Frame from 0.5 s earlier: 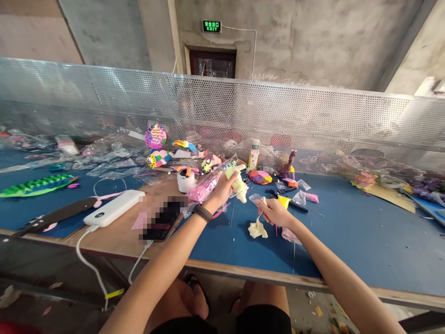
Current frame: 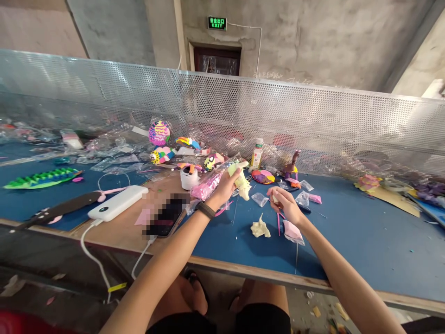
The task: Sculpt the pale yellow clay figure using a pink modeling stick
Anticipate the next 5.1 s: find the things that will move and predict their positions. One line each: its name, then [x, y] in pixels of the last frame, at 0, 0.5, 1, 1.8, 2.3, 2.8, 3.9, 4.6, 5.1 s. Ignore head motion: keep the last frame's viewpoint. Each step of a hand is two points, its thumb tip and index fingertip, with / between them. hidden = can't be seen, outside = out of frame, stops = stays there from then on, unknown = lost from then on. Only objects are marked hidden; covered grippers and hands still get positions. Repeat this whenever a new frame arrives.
pale yellow clay figure: [241, 182] [241, 184] [241, 186] [243, 191] [247, 195] [250, 196] stops
right hand: [272, 189]/[269, 198] [269, 189]/[265, 189] [273, 186]/[276, 204] [272, 184]/[271, 196] [265, 188]/[265, 199] [263, 192]/[261, 196] [261, 194]/[259, 197] [257, 200]/[259, 198] [259, 198]/[261, 194]

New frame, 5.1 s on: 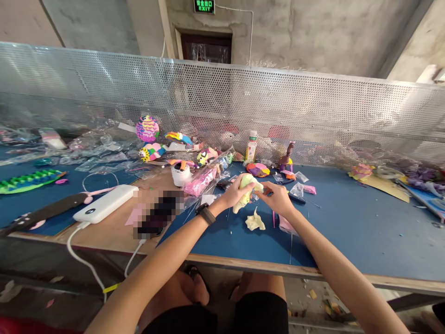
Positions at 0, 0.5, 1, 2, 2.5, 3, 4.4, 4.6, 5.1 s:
left hand: [257, 184]/[252, 181] [258, 184]/[253, 183] [262, 208]/[257, 182] [259, 203]/[252, 183] [258, 200]/[251, 182] [257, 198]/[249, 180] [259, 202]/[253, 184] [260, 204]/[254, 187] [261, 207]/[254, 188]
right hand: [254, 192]/[256, 187] [256, 189]/[257, 188] [257, 191]/[255, 190] [260, 191]/[256, 186] [262, 184]/[255, 187] [263, 185]/[257, 186] [257, 193]/[256, 185] stops

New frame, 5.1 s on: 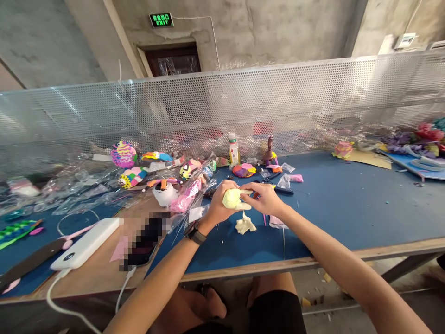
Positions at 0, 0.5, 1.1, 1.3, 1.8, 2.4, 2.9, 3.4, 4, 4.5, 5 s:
left hand: [247, 208]/[237, 191] [235, 199]/[235, 194] [228, 194]/[239, 192] [235, 194]/[239, 189] stops
right hand: [241, 196]/[238, 192] [241, 193]/[241, 194] [241, 192]/[240, 195] [244, 185]/[241, 195] [249, 179]/[242, 184] [246, 180]/[243, 187] [244, 186]/[241, 182] [243, 187]/[242, 182] [248, 180]/[246, 185] [247, 179]/[240, 181] [248, 180]/[244, 186]

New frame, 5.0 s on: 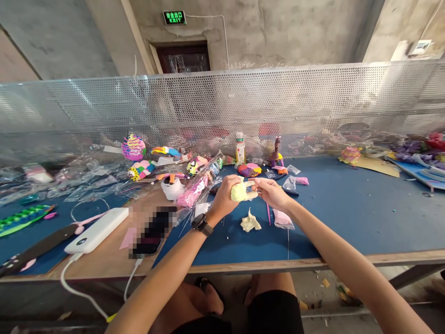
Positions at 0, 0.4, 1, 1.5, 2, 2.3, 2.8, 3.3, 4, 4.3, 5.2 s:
pale yellow clay figure: [240, 191] [240, 190] [241, 189] [242, 190] [242, 189] [241, 190] [240, 189] [232, 180] [227, 182] [225, 180] [232, 181]
ragged lump of pale yellow clay: [250, 222] [250, 222] [250, 222] [250, 222] [250, 222] [250, 222] [250, 222] [244, 210] stops
left hand: [244, 194]/[242, 182] [252, 198]/[240, 180] [254, 203]/[249, 183] [254, 203]/[251, 187] [254, 203]/[245, 182] [252, 201]/[251, 187] [248, 195]/[249, 189] [242, 183]/[241, 181] [230, 171]/[233, 172] [221, 166]/[231, 168] [218, 169]/[235, 169]
right hand: [256, 179]/[251, 185] [254, 185]/[250, 179] [257, 176]/[253, 183] [257, 177]/[252, 178] [257, 178]/[251, 181] [251, 190]/[250, 189] [250, 185]/[249, 179] [248, 194]/[244, 185] [242, 209]/[243, 209] [240, 210]/[239, 205] [239, 199]/[235, 193]

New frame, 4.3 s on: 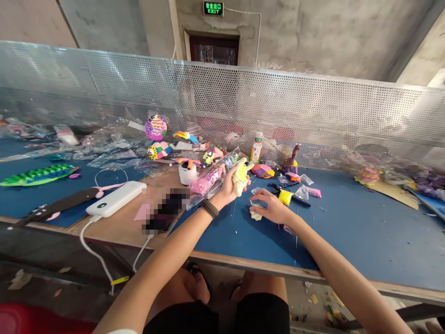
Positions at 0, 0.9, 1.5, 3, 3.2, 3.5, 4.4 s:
pale yellow clay figure: [241, 176] [247, 179] [247, 177] [248, 191] [246, 182] [253, 195] [244, 181]
ragged lump of pale yellow clay: [256, 213] [256, 212] [256, 212] [268, 205] [253, 204] [258, 208] [251, 209]
left hand: [240, 162]/[248, 166] [236, 164]/[251, 168] [238, 165]/[251, 166] [250, 178]/[255, 181] [244, 171]/[252, 175] [254, 182]/[261, 188] [243, 168]/[252, 175]
right hand: [251, 208]/[249, 203] [253, 197]/[249, 191] [252, 198]/[253, 191] [268, 198]/[272, 206] [254, 203]/[257, 209] [261, 209]/[264, 212] [268, 186]/[261, 185]

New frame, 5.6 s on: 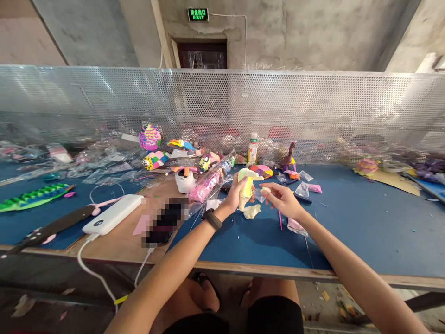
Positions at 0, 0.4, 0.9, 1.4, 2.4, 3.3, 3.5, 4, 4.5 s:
left hand: [248, 177]/[250, 177] [253, 180]/[249, 176] [252, 177]/[246, 175] [256, 183]/[247, 175] [261, 189]/[250, 177] [258, 187]/[249, 176] stops
right hand: [263, 192]/[259, 189] [258, 197]/[257, 192] [258, 193]/[256, 190] [255, 196]/[254, 191] [254, 197]/[252, 202] [254, 198]/[252, 198] [253, 198]/[251, 197] [254, 200]/[253, 194] [257, 200]/[252, 198]

